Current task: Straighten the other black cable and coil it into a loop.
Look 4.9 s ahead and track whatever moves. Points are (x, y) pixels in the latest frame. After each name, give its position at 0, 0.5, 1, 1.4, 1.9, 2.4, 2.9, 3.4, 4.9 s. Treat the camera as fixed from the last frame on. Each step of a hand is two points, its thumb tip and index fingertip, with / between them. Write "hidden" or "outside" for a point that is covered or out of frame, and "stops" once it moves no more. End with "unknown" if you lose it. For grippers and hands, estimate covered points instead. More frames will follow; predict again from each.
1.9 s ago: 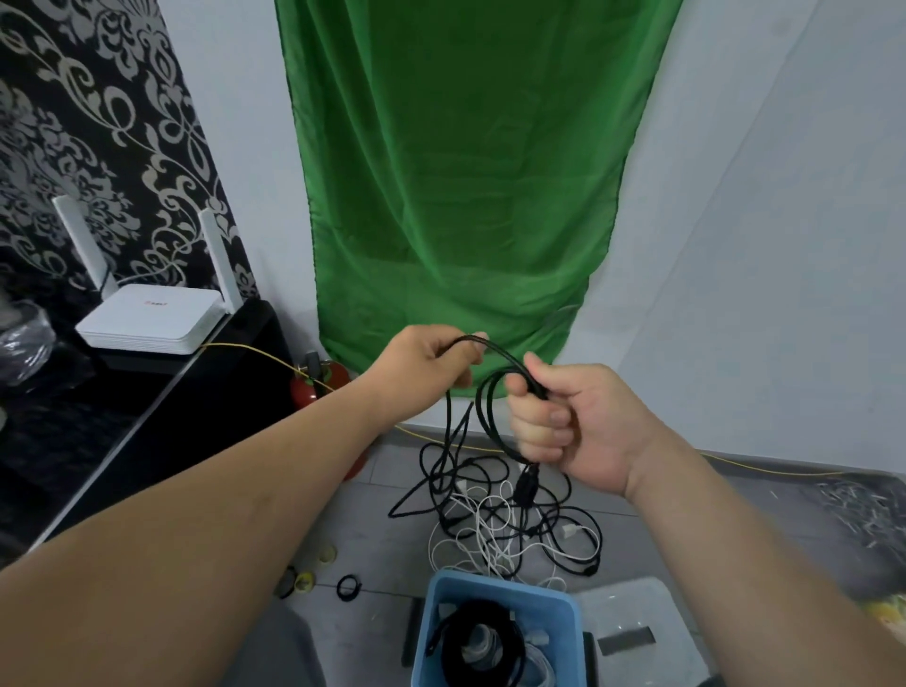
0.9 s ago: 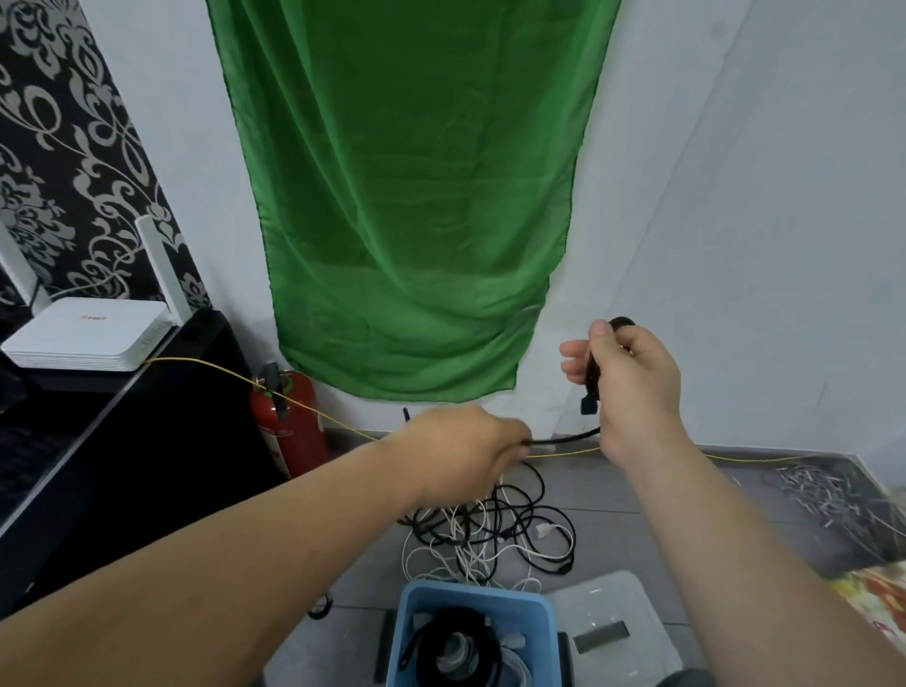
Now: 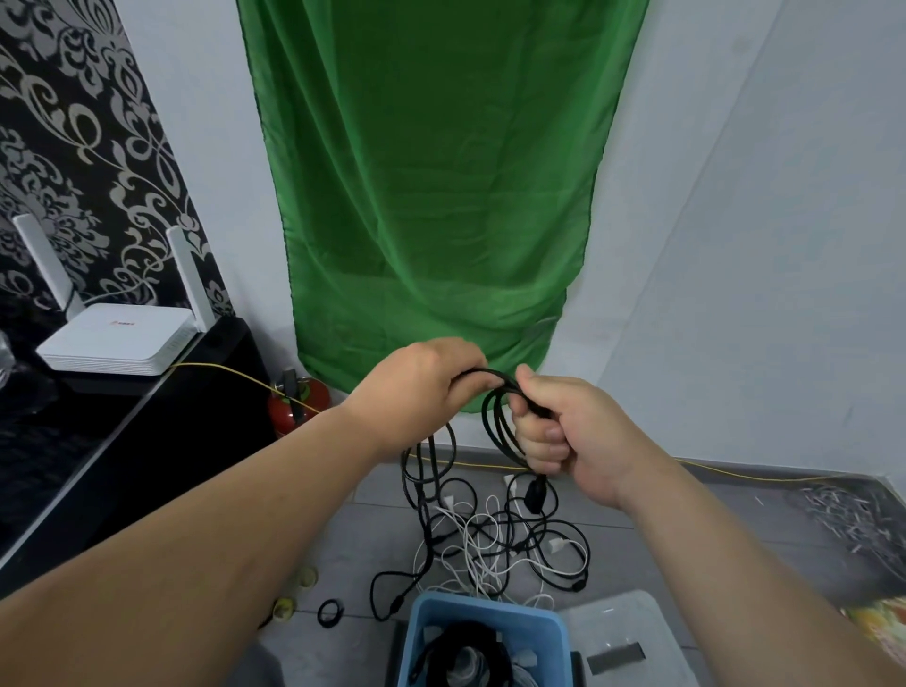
black cable: (501, 405) (519, 383) (528, 369) (561, 374) (598, 384) (516, 389) (489, 417) (559, 388) (562, 354)
left hand: (499, 375)/(482, 382) (451, 420)/(442, 416) (475, 406)/(456, 425) (448, 451)/(474, 446) (467, 436)/(471, 443) (490, 373)/(485, 375) (452, 381)/(468, 373) (384, 423)/(429, 377) (389, 444)/(407, 445)
right hand: (512, 371)/(518, 411) (558, 342)/(569, 373) (579, 337)/(581, 357) (608, 342)/(596, 346) (635, 327)/(614, 336) (524, 366)/(533, 394) (491, 376)/(511, 405) (597, 361)/(604, 376) (611, 326)/(620, 351)

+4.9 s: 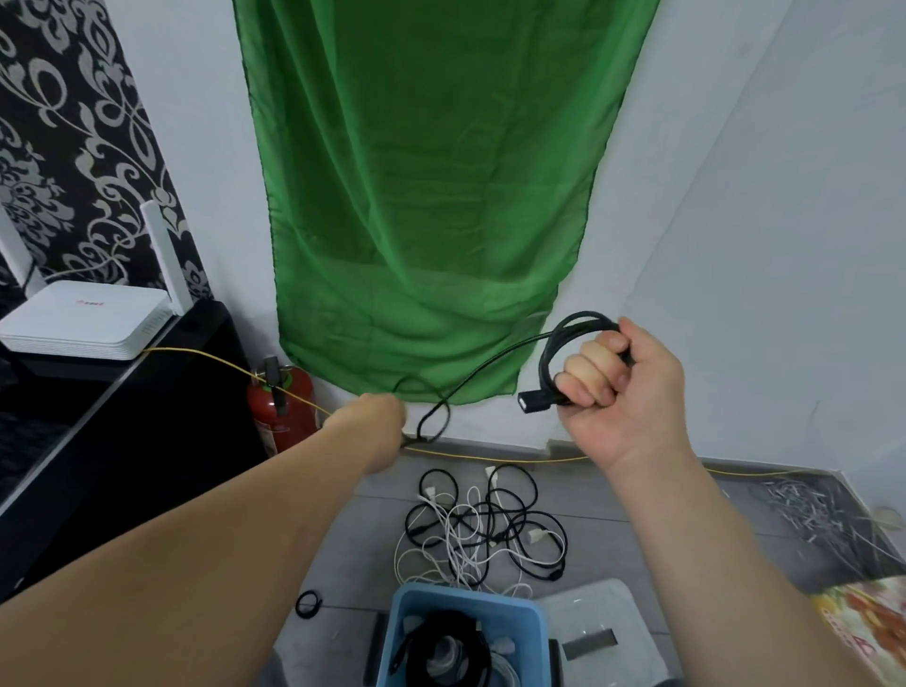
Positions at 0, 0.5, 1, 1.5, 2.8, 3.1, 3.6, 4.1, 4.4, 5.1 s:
black cable: (558, 351) (531, 370) (573, 374) (525, 397) (580, 391) (551, 364) (482, 394) (572, 358) (504, 406) (546, 380)
left hand: (377, 437)/(395, 438) (499, 364)/(502, 397) (494, 440)/(465, 470) (519, 394)/(501, 389) (536, 466)/(524, 460) (547, 414)/(527, 405) (458, 371)/(450, 391) (525, 448)/(517, 449) (472, 364)/(470, 360) (464, 476)/(466, 481)
right hand: (609, 325)/(619, 351) (571, 327)/(579, 355) (603, 341)/(598, 344) (525, 375)/(530, 399) (602, 345)/(586, 347) (535, 366)/(541, 382) (516, 337)/(512, 374) (560, 351)/(552, 365) (505, 372)/(499, 408) (578, 334)/(561, 347)

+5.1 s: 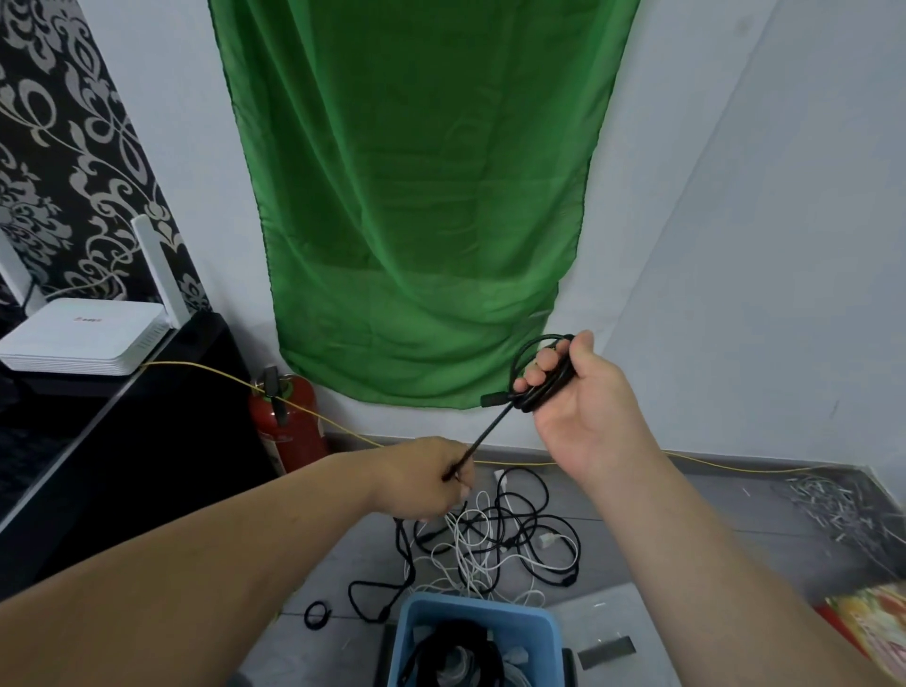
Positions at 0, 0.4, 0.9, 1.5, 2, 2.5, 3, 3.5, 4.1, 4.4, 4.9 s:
black cable: (545, 382) (571, 363) (475, 418) (563, 393) (523, 380) (500, 457) (500, 447) (532, 445) (498, 411) (562, 399) (564, 380)
left hand: (464, 484)/(467, 489) (513, 437)/(514, 445) (449, 365)/(445, 393) (452, 483)/(486, 492) (496, 418)/(506, 425) (384, 350)/(407, 340) (478, 429)/(510, 409) (451, 401)/(424, 415) (476, 392)/(457, 451) (475, 485)/(465, 501) (519, 453)/(518, 444)
right hand: (576, 334)/(559, 348) (549, 355)/(548, 369) (483, 360)/(483, 402) (595, 340)/(571, 356) (503, 365)/(513, 384) (469, 446)/(505, 455) (493, 385)/(519, 423) (516, 380)/(539, 430) (525, 344)/(517, 380) (612, 347)/(584, 366) (536, 357)/(545, 379)

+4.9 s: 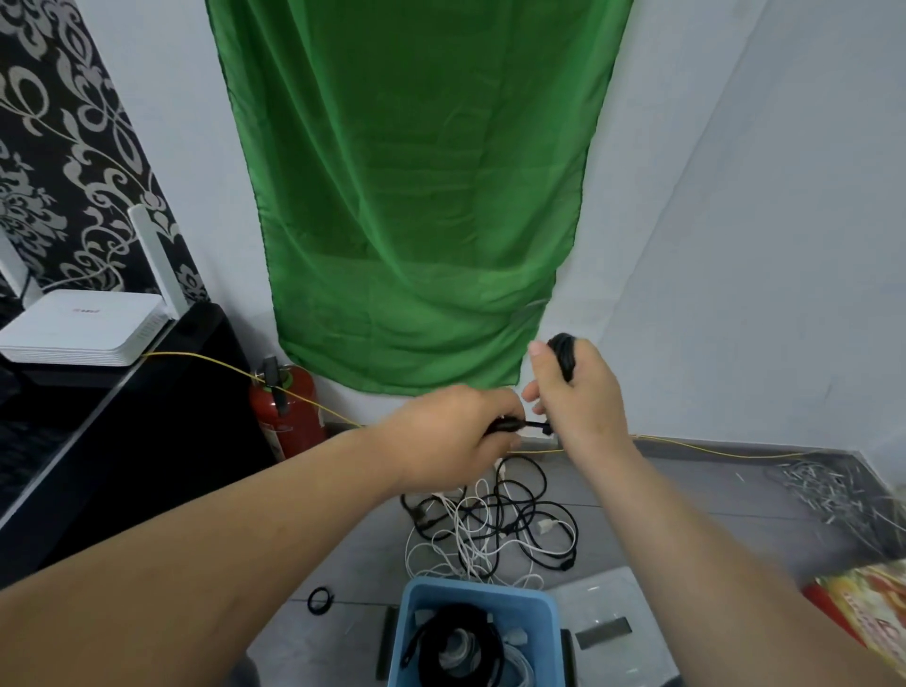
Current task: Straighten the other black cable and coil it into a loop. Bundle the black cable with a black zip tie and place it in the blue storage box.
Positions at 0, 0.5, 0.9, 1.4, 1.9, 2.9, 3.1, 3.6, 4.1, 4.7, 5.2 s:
black cable: (562, 365) (500, 426) (482, 402) (543, 382) (521, 377) (477, 431) (458, 452) (415, 444) (331, 543) (369, 534) (392, 528)
left hand: (518, 437)/(518, 429) (464, 373)/(473, 368) (447, 395)/(447, 414) (495, 456)/(487, 468) (519, 427)/(503, 413) (473, 384)/(478, 364) (492, 382)/(479, 407) (399, 353)/(379, 398) (308, 458)/(318, 508) (338, 617)/(321, 610) (334, 643)/(327, 629)
right hand: (535, 343)/(543, 366) (502, 360)/(496, 424) (496, 358)/(493, 377) (540, 336)/(530, 345) (502, 354)/(495, 380) (471, 412)/(452, 410) (467, 419)/(430, 417) (409, 423)/(409, 425) (330, 509)/(334, 535) (370, 512)/(385, 528) (396, 504)/(405, 522)

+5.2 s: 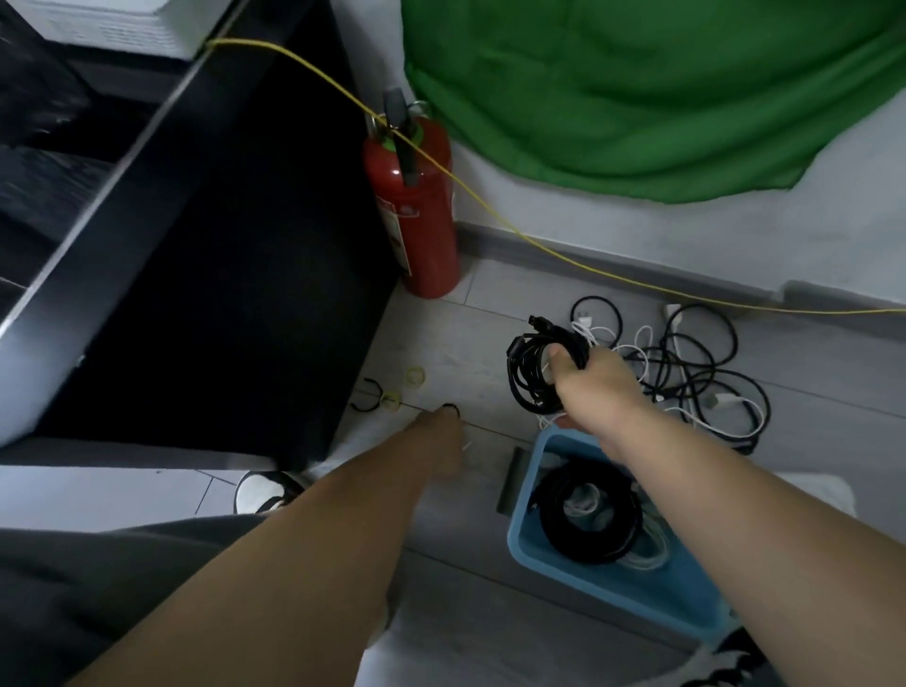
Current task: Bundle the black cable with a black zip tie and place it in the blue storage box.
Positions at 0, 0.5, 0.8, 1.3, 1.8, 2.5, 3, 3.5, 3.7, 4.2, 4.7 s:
black cable: (541, 368) (641, 279) (724, 248) (788, 191) (790, 186) (836, 191) (776, 220) (784, 231) (795, 226) (736, 256) (697, 302)
black strap cable tie: (450, 409) (534, 285) (747, 16) outside outside outside outside outside outside outside outside
left hand: (451, 461)/(444, 445) (531, 320)/(509, 302) (739, 91)/(660, 144) outside outside (798, 142)/outside (775, 128)/(762, 70) (837, 141)/(748, 99) (857, 187)/(787, 95) outside/(719, 86) outside/(721, 79)
right hand: (552, 341)/(556, 364) (684, 221)/(676, 278) (777, 157)/(758, 222) (775, 106)/(778, 192) (788, 90)/(821, 152) outside/(903, 151) (824, 21)/(755, 187) (816, 60)/(766, 10) (828, 43)/outside (766, 104)/outside (696, 167)/(682, 179)

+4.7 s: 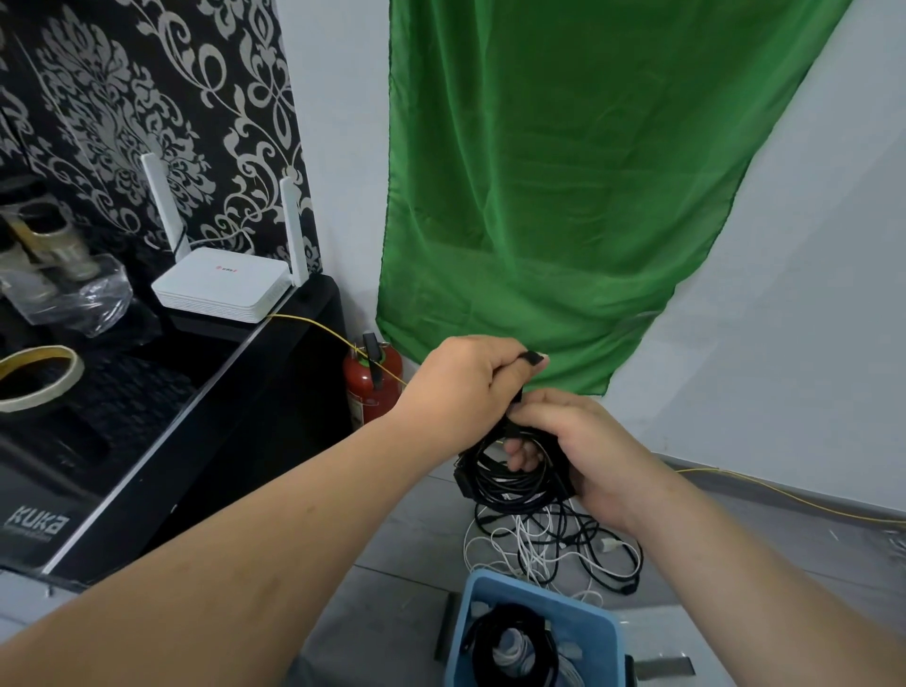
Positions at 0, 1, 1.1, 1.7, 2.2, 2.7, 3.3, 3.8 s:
black cable: (514, 465) (531, 453) (526, 450) (546, 439) (524, 448) (520, 452) (530, 449) (531, 452)
black strap cable tie: (527, 363) (541, 394) (526, 407) (539, 409) hidden hidden hidden (512, 404)
left hand: (534, 358)/(504, 391) (526, 410)/(538, 380) (524, 402)/(534, 386) (516, 397)/(543, 392) (525, 407)/(514, 400) (525, 422)/(515, 402) (535, 416)/(536, 401) (540, 426)/(532, 394)
right hand: (506, 413)/(503, 416) (536, 400)/(537, 401) (537, 387)/(537, 400) (546, 379)/(543, 397) (532, 387)/(518, 401) (538, 378)/(501, 403) (539, 394)/(513, 402) (541, 403)/(519, 398)

